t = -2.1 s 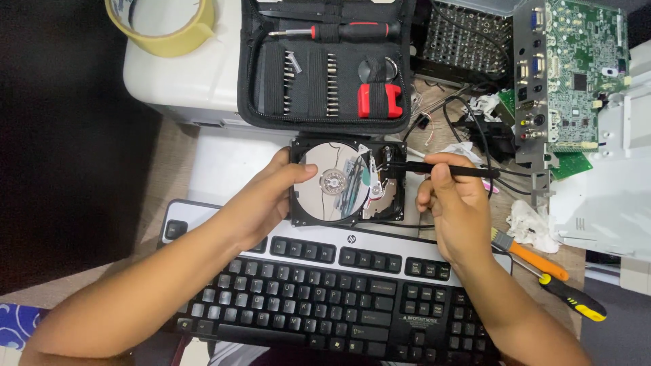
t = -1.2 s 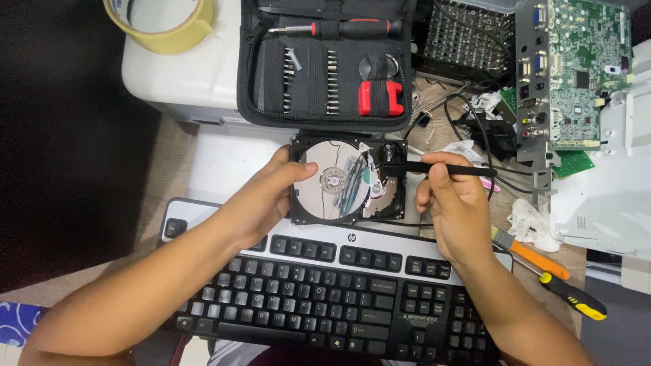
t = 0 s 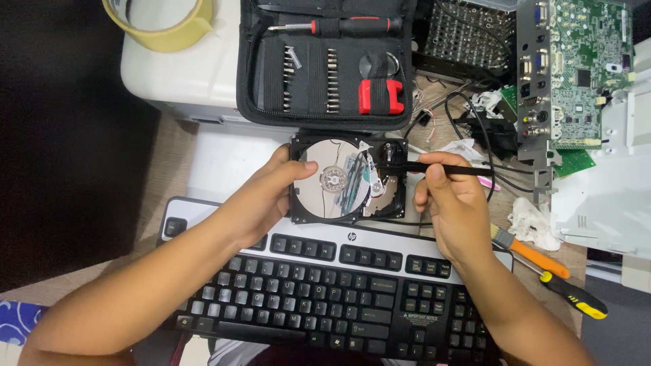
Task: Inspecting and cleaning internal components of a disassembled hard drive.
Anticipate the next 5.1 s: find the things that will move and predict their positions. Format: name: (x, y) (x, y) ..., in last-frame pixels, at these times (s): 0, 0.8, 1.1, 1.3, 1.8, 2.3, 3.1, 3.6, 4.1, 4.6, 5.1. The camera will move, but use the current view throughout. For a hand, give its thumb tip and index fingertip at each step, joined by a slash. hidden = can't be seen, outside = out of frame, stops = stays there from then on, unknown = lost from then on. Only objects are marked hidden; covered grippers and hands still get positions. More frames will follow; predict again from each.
open hard drive: (349, 179) (348, 179) (348, 179) (349, 179) (349, 179) (349, 179) (360, 185) (358, 187) (358, 188) (361, 191) (363, 190)
black curved tweezers: (437, 168) (442, 167) (440, 168) (438, 170) (447, 167) (440, 168) (434, 175) (432, 177) (435, 177) (425, 235) (467, 189)
left hand: (324, 162)/(322, 151) (326, 162)/(321, 152) (325, 163)/(322, 152) (325, 163)/(322, 151) (325, 163)/(322, 148) (324, 164)/(321, 148) (315, 173)/(324, 150) (322, 182)/(326, 156) (319, 198)/(326, 160) (316, 208)/(329, 162) (310, 209)/(327, 165)
right hand: (434, 167)/(424, 162) (439, 163)/(430, 159) (435, 166)/(425, 160) (433, 167)/(422, 160) (445, 161)/(434, 155) (435, 165)/(425, 159) (439, 173)/(427, 167) (439, 173)/(426, 168) (438, 176)/(426, 171) (391, 218)/(393, 201) (446, 191)/(435, 177)

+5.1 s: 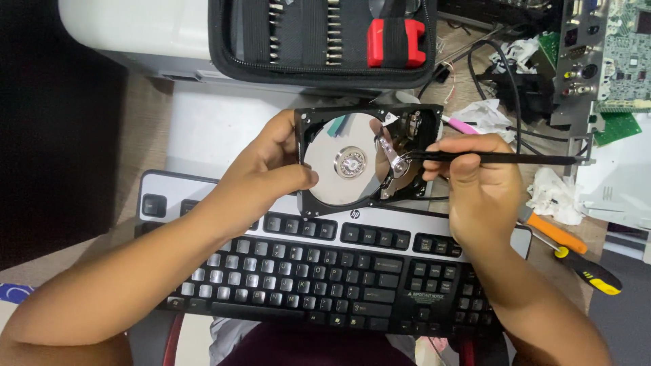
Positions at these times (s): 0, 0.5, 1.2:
black curved tweezers: (488, 158) (489, 154) (500, 146)
right hand: (465, 161)/(450, 143) (450, 155)/(444, 149) (469, 144)/(462, 132)

